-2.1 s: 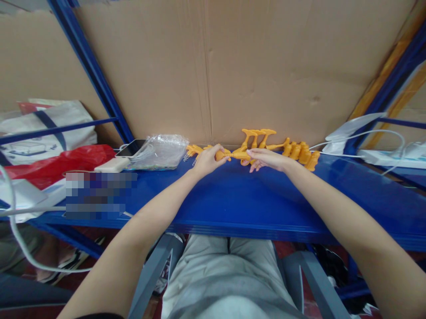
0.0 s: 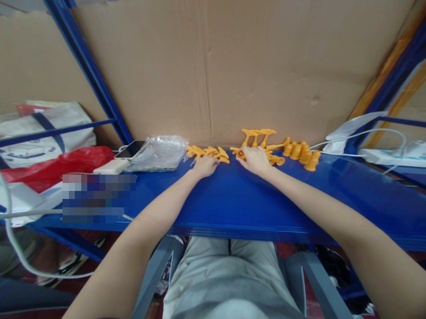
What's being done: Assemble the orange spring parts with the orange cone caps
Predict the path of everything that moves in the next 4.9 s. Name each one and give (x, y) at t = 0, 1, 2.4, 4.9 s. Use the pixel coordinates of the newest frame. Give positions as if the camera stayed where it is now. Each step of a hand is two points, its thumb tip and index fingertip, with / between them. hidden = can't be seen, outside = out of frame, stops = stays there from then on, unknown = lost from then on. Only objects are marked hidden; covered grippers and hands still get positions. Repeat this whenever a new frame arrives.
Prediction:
orange T-handle spring part: (222, 159) (222, 162) (222, 168) (217, 160)
left hand: (217, 164)/(218, 166) (222, 167)/(222, 171) (222, 171)/(222, 169) (221, 163)/(220, 161)
right hand: (238, 156)/(240, 152) (234, 163)/(229, 158) (234, 163)/(229, 159) (285, 160)/(288, 155)

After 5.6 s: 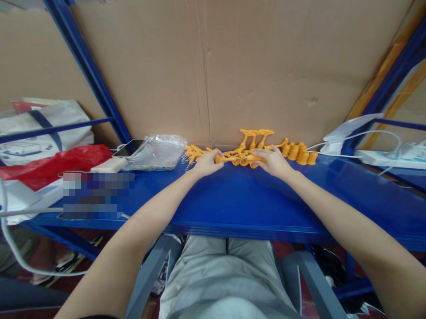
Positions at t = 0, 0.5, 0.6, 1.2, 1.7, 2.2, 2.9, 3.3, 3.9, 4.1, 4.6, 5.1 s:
orange cone cap: (255, 158) (247, 157) (247, 157) (246, 156) (244, 154) (246, 152) (252, 154) (245, 154) (242, 154) (241, 153) (240, 155) (235, 155)
left hand: (222, 163)/(222, 158) (226, 162)/(225, 157) (226, 162)/(225, 157) (228, 160)/(222, 155) (228, 159)/(221, 155) (229, 158)/(222, 153) (234, 159)/(227, 155) (231, 159)/(225, 156) (230, 158)/(223, 155) stops
right hand: (255, 160)/(247, 154) (247, 161)/(240, 151) (247, 161)/(240, 151) (247, 161)/(246, 152) (243, 156)/(243, 153) (243, 153)/(247, 153) (244, 149)/(249, 152) (245, 145)/(246, 153) (238, 158)/(241, 155) (240, 157)/(241, 154) (242, 157)/(241, 155) (236, 158)/(236, 154)

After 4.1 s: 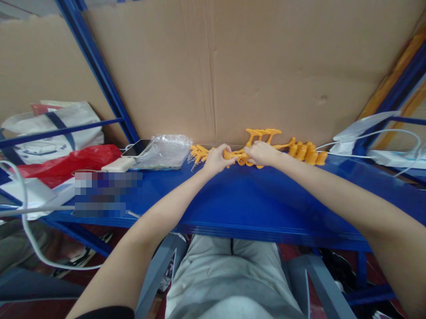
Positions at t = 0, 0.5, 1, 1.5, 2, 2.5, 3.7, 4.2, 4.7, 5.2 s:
orange T-handle spring part: (229, 155) (230, 155) (227, 155) (229, 156) (227, 154) (228, 156) (237, 126) (240, 133) (250, 133) (250, 132)
orange cone cap: (248, 153) (247, 155) (241, 155) (242, 155) (240, 155) (240, 156) (235, 141) (240, 146) (247, 146) (246, 144)
left hand: (236, 158)/(229, 155) (237, 158)/(229, 154) (234, 158)/(226, 155) (234, 158)/(228, 154) (235, 157)/(227, 154) (234, 158)/(228, 154) (218, 166)/(222, 165) (219, 169)/(222, 167) stops
right hand: (246, 157)/(247, 154) (249, 157)/(247, 155) (242, 158)/(241, 154) (245, 161)/(248, 163) (243, 159)/(241, 155) (241, 161)/(242, 159) (232, 135)/(234, 136) (236, 140)/(235, 142) (245, 140)/(244, 145) (249, 140)/(251, 146)

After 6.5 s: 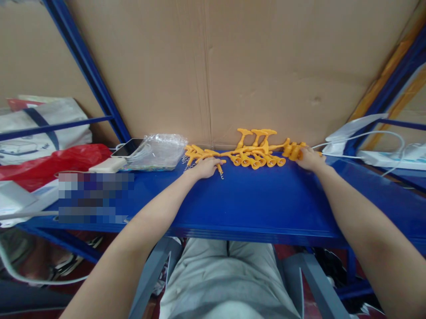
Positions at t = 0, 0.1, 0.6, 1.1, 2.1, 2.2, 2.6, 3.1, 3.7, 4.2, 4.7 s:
orange T-handle spring part: (218, 166) (219, 165) (219, 166) (221, 161) (221, 159) (221, 159) (221, 157) stops
orange cone cap: hidden (296, 153) (297, 151) (287, 147) (257, 155) (256, 155) (251, 157) (247, 155) (249, 159) (249, 156) (247, 156)
left hand: (215, 166)/(222, 165) (216, 166)/(221, 165) (216, 168)/(218, 168) (221, 164)/(221, 159) (219, 163)/(221, 157) (219, 163)/(220, 157) (220, 162)/(221, 156) (224, 160)/(224, 156) stops

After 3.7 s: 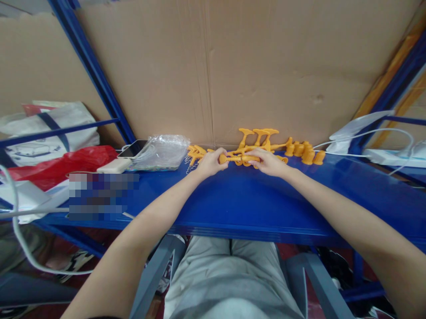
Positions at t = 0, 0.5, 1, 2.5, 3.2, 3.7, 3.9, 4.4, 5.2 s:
right hand: (247, 160)/(241, 157) (247, 159)/(244, 151) (249, 147)/(246, 156) (247, 159)/(244, 151) (247, 159)/(246, 153) (246, 157)/(245, 153) (245, 160)/(243, 150) (246, 158)/(247, 160) (245, 152)/(248, 159)

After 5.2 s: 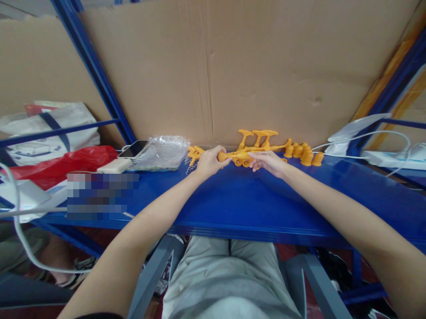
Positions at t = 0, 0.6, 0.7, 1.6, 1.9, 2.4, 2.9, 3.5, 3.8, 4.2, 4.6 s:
orange T-handle spring part: (224, 156) (225, 156) (224, 156) (225, 156) (226, 156) (226, 156) (231, 161) (251, 138) (245, 130) (235, 127) (234, 134)
orange cone cap: (244, 155) (244, 155) (244, 155) (247, 155) (247, 156) (247, 156) (249, 163) (262, 150) (248, 146) (234, 143) (232, 148)
left hand: (229, 159)/(224, 154) (230, 159)/(224, 155) (230, 159)/(223, 156) (231, 159)/(226, 156) (231, 159)/(226, 156) (229, 159)/(226, 154) (235, 164)/(233, 158) (219, 154)/(222, 151) (219, 156)/(221, 158) (221, 159)/(221, 162) (221, 159)/(222, 162)
right hand: (244, 153)/(248, 161) (245, 154)/(244, 157) (245, 158)/(243, 154) (248, 161)/(244, 156) (247, 161)/(244, 157) (247, 161)/(244, 158) (240, 166)/(238, 162) (253, 149)/(256, 149) (241, 142)/(246, 142) (231, 136)/(233, 137) (231, 141)/(233, 143)

